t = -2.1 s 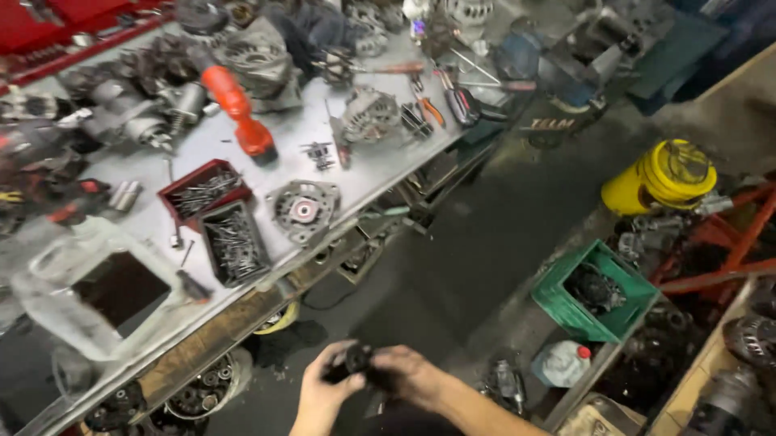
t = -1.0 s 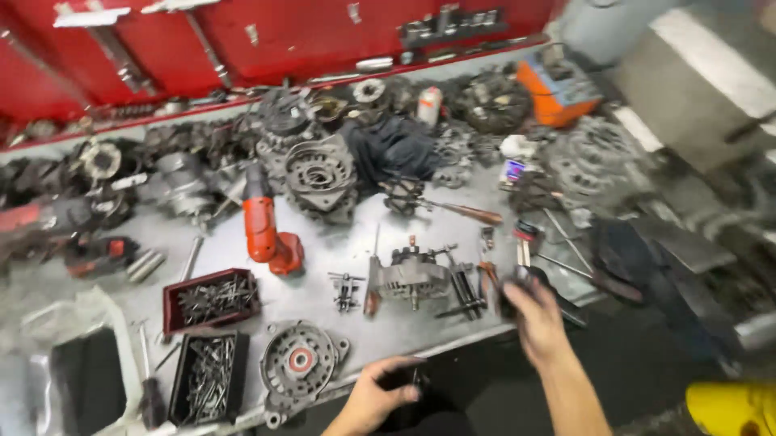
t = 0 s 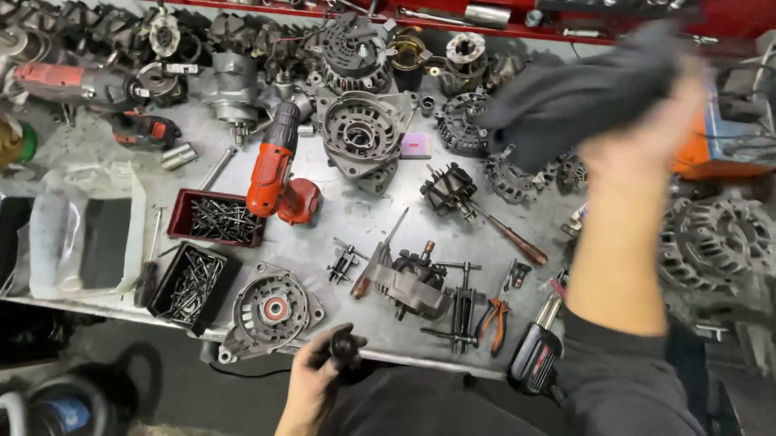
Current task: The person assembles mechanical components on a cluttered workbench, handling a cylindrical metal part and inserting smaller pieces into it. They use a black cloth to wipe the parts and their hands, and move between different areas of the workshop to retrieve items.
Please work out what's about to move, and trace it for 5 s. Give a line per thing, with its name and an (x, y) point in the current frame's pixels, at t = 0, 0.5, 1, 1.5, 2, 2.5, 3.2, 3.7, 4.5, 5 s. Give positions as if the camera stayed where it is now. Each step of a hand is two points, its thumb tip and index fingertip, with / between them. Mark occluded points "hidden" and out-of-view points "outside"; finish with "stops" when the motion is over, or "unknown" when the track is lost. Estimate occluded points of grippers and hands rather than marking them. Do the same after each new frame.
black cloth: (582, 97) (489, 426) (418, 434) outside outside outside outside (416, 430) (398, 420) (393, 420)
small black cylindrical metal part: (343, 351) (438, 376) hidden hidden hidden hidden hidden hidden hidden hidden
left hand: (346, 363)/(349, 325) (413, 398)/(451, 359) (394, 420)/(409, 412) (379, 435)/(396, 424) outside outside outside (401, 412)/(420, 412) (391, 401)/(406, 401) (384, 396)/(405, 410)
right hand: (674, 59)/(639, 55) outside/(503, 397) outside outside outside outside outside outside/(426, 430) outside/(413, 426) outside/(401, 417)

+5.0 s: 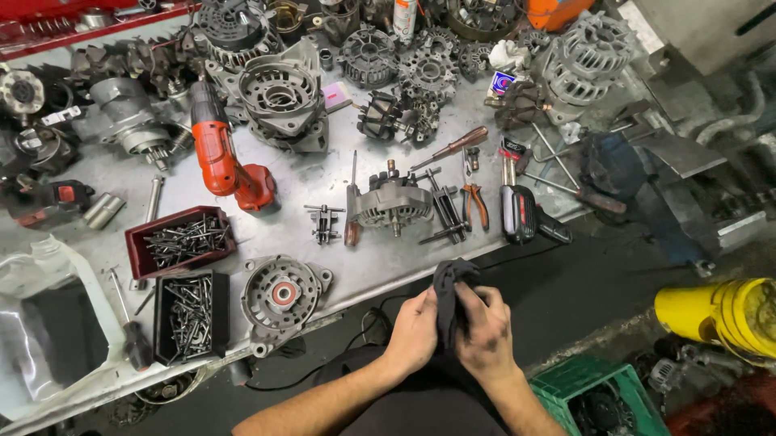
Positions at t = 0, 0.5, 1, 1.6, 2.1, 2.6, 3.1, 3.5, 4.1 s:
black cloth: (452, 297) (452, 304) (448, 315) (458, 316) (460, 342) (463, 318) (460, 252) (457, 230) (455, 227)
left hand: (433, 289)/(455, 293) (445, 299)/(450, 297) (441, 297)/(452, 288) (450, 309)/(462, 296) (442, 315)/(451, 310) (377, 146)/(376, 145) (410, 151)/(395, 156) (395, 157)/(400, 150) (403, 138)/(398, 160)
right hand: (460, 320)/(457, 286) (465, 318)/(468, 290) (460, 324)/(466, 311) (466, 329)/(469, 296) (469, 344)/(477, 314) (488, 311)/(488, 296) (482, 244)/(473, 235) (475, 221)/(467, 214) (472, 217)/(465, 211)

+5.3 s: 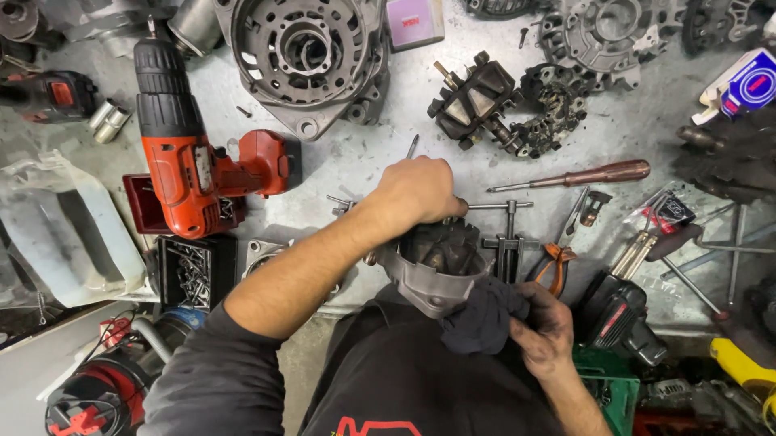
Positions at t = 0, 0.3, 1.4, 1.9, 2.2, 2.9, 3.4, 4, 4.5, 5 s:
black cloth: (483, 316) (480, 317) (479, 314) (479, 314) (478, 313) (479, 314) (475, 317) (472, 321) (469, 363) (390, 416)
alternator half housing with rotor and shaft: (439, 263) (434, 263) (431, 261) (428, 262) (427, 262) (431, 261) (429, 266) (405, 269) stops
left hand: (465, 213)/(436, 198) (458, 212)/(430, 191) (448, 205)/(457, 196) (454, 194)/(446, 194) (448, 210)/(455, 194) (448, 203)/(448, 186) (445, 214)/(448, 196) (414, 183)/(416, 171) (444, 375)/(439, 354) (383, 403)/(393, 381)
right hand: (509, 323)/(507, 297) (507, 324)/(504, 296) (505, 318)/(503, 292) (504, 320)/(501, 292) (501, 319)/(501, 290) (505, 321)/(504, 289) (503, 322)/(501, 292) (498, 324)/(497, 299) (487, 369)/(497, 334) (401, 430)/(415, 391)

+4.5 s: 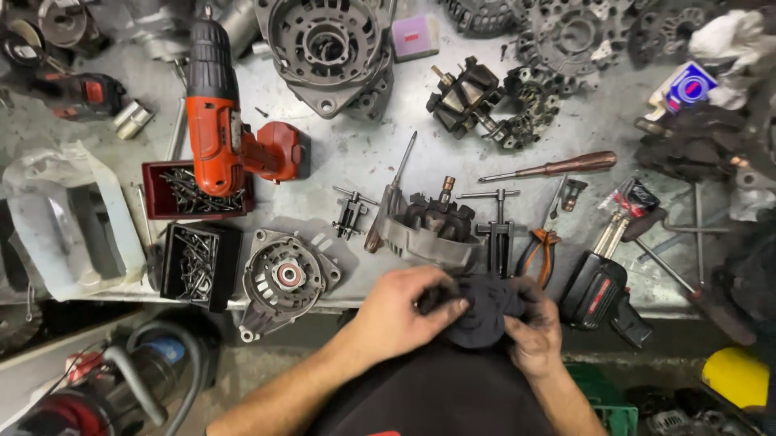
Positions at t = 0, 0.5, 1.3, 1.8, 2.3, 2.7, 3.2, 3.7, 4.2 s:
black cloth: (483, 310) (419, 354) (362, 376) (342, 380) (355, 379) (361, 395) (373, 402) (377, 411) (444, 434)
left hand: (463, 310)/(457, 294) (407, 347)/(412, 334) (341, 398)/(358, 384) (326, 388)/(327, 374) (334, 369)/(358, 380) (341, 386)/(365, 389) (352, 429)/(371, 409) (366, 416)/(386, 412) outside
right hand: (498, 322)/(504, 292) (421, 380)/(433, 344) (367, 397)/(385, 395) (338, 419)/(345, 405) outside/(337, 428) outside outside outside outside

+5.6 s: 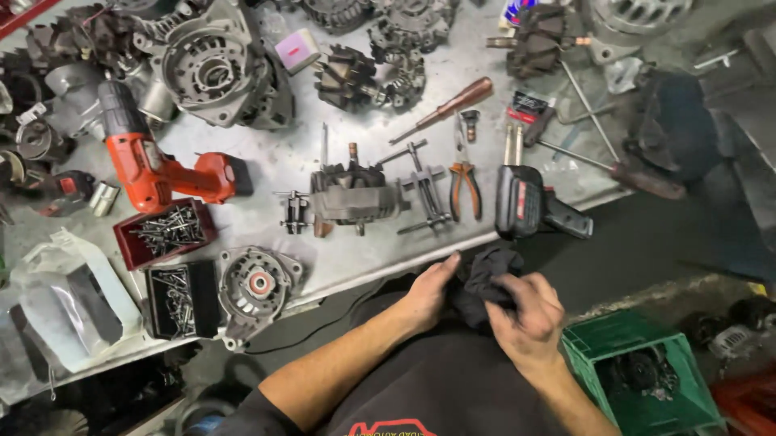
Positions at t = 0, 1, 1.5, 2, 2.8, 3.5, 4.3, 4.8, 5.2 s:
black cloth: (485, 281) (477, 273) (534, 160) (506, 156) stops
small black cylindrical metal part: hidden hidden (382, 248) (371, 266) (388, 231) (394, 229) (389, 230) (387, 240) (393, 251)
left hand: (454, 255)/(475, 269) (437, 246)/(463, 247) (360, 244)/(392, 243) (361, 276)/(364, 265) (369, 228)/(367, 176) (370, 208)/(345, 176) (364, 212)/(342, 180) (352, 208)/(333, 170) (344, 212)/(328, 171)
right hand: (490, 298)/(497, 277) (455, 289)/(471, 276) (493, 172)/(552, 138) (388, 261)/(383, 263) (365, 234)/(377, 220) (377, 224)/(381, 218) (372, 223)/(378, 222) (377, 226)/(376, 229) (389, 240)/(394, 243)

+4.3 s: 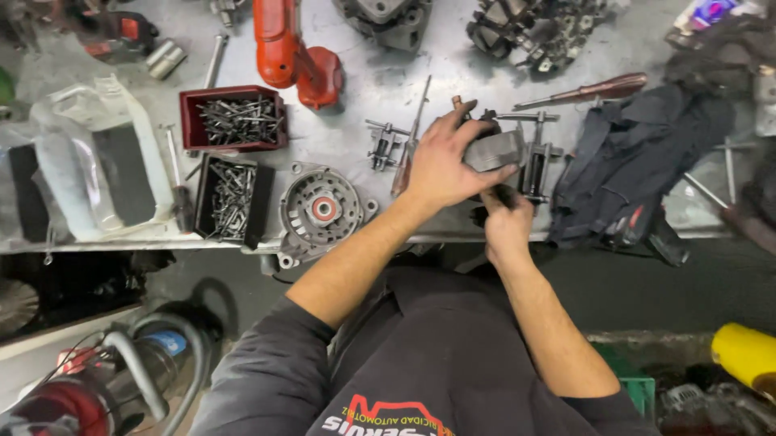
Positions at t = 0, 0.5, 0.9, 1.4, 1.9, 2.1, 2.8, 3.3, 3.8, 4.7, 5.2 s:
black cloth: (630, 163) (630, 163) (630, 163) (630, 163) (630, 163) (630, 163) (630, 163) (693, 115) outside outside outside
small black cylindrical metal part: (500, 200) (486, 209) (494, 222) (662, 258) (735, 296) (713, 281) hidden hidden hidden hidden hidden
alternator half housing with rotor and shaft: (487, 148) (489, 147) (482, 148) (479, 158) (479, 158) (479, 158) (479, 158) (479, 158) (479, 158) (479, 158) (499, 159)
left hand: (509, 174)/(492, 129) (501, 165)/(491, 116) (496, 168)/(487, 115) (598, 187)/(595, 126) outside outside (452, 157)/(441, 149) (430, 188)/(423, 180) (420, 209)/(416, 199) (530, 234)/(526, 224) (522, 172)/(519, 117)
right hand: (487, 187)/(487, 187) (484, 190)/(475, 193) (498, 210)/(493, 214) (653, 241)/(645, 235) (744, 288)/(723, 283) (716, 276)/(702, 269) (599, 191)/(651, 178) unknown

